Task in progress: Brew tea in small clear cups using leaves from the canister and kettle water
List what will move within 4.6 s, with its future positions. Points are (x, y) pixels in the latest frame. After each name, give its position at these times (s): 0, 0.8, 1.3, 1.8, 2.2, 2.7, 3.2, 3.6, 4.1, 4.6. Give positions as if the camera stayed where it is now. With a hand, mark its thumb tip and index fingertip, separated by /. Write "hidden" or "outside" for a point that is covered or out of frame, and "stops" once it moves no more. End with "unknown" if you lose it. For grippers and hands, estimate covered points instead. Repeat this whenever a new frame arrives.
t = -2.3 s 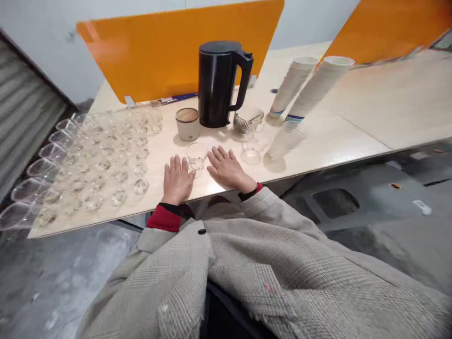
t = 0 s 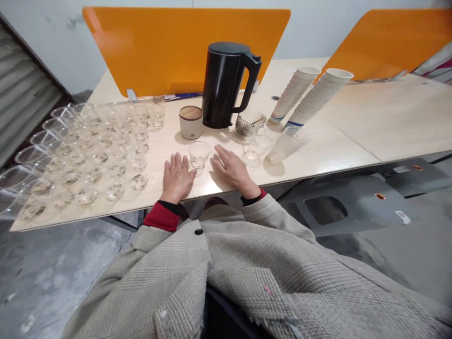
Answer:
gold long-handled spoon: (254, 121) (259, 115) (238, 128) (208, 148) (206, 149) (214, 139) (260, 112) (250, 123) (255, 121) (255, 121)
right hand: (216, 159)/(217, 145) (261, 108)/(257, 116) (257, 118)/(247, 126) (215, 141)/(209, 149) (215, 140)/(210, 148) (228, 128)/(222, 137) (272, 107)/(265, 109) (259, 116)/(257, 116) (214, 161)/(217, 148) (206, 169)/(210, 153)

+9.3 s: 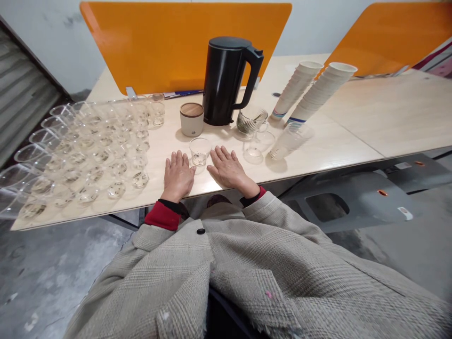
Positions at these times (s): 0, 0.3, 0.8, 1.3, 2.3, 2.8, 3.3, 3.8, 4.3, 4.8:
small clear plastic cup: (200, 153) (200, 153) (200, 153) (200, 153) (192, 148) (163, 132) (160, 129) (158, 125) stops
left hand: (192, 166)/(185, 154) (193, 166)/(184, 154) (192, 166)/(184, 154) (193, 166)/(184, 155) (189, 179)/(183, 167) (192, 180)/(186, 170) stops

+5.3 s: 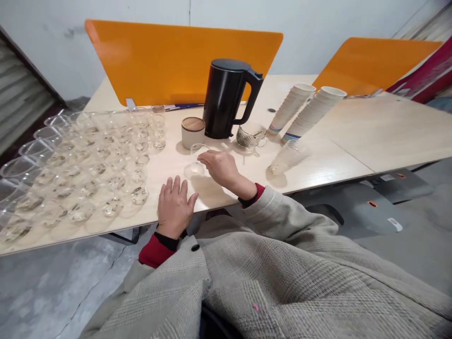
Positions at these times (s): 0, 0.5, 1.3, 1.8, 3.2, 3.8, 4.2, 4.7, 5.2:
beige tea canister: (193, 135) (193, 135) (192, 135) (196, 132) (197, 125) (218, 181) (206, 187) (206, 187) (210, 186)
round wooden lid: (193, 123) (193, 123) (193, 123) (196, 122) (198, 111) (224, 170) (210, 177) (210, 177) (243, 165)
right hand: (202, 159)/(198, 162) (203, 160)/(198, 158) (193, 124)/(200, 117) (208, 140)/(200, 151) (188, 122)/(197, 107) (211, 184)/(217, 155) (198, 193)/(205, 162) (196, 187)/(205, 162) (230, 169)/(241, 151)

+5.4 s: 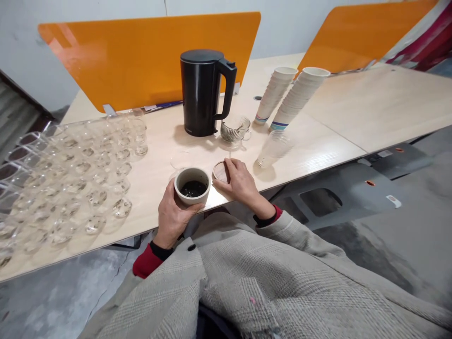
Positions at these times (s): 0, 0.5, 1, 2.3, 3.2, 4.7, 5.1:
gold long-handled spoon: (239, 128) (239, 130) (265, 124) (214, 165) (209, 145) (240, 127) (240, 127)
beige tea canister: (191, 189) (192, 190) (193, 190) (194, 190) (194, 190) (198, 195) (193, 195)
round wooden lid: (222, 172) (225, 173) (225, 173) (225, 173) (225, 173) (225, 167) (194, 187)
left hand: (204, 201)/(180, 175) (204, 202)/(179, 176) (205, 204)/(179, 176) (207, 205)/(180, 176) (206, 204)/(180, 176) (212, 208)/(183, 182) (207, 206)/(183, 182)
right hand: (213, 180)/(222, 161) (236, 130)/(238, 121) (281, 123)/(273, 122) (230, 151)/(227, 158) (229, 137)/(220, 139) (217, 176)/(218, 152) (186, 204)/(178, 174)

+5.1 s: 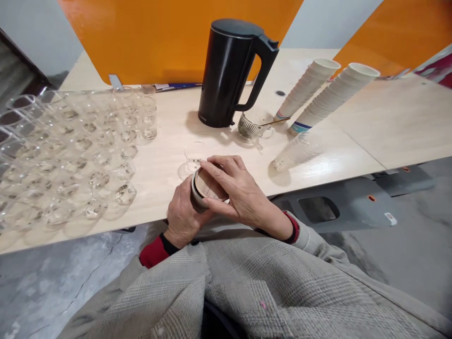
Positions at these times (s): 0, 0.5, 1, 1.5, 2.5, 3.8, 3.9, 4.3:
beige tea canister: (206, 190) (203, 189) (229, 125) (187, 116) stops
round wooden lid: (211, 183) (206, 185) (237, 109) (187, 100) stops
black electric kettle: (229, 74) (229, 74) (229, 74) (229, 74) (229, 74) (229, 77) (231, 72) (245, 30)
left hand: (218, 204)/(195, 174) (216, 203)/(194, 174) (193, 192)/(186, 176) (193, 193)/(190, 179) (194, 194)/(193, 181) stops
right hand: (200, 201)/(194, 165) (194, 208)/(189, 170) (221, 132)/(220, 84) (179, 117)/(173, 95) (181, 119)/(177, 100) (249, 48)/(246, 51) (255, 44)/(250, 48) outside

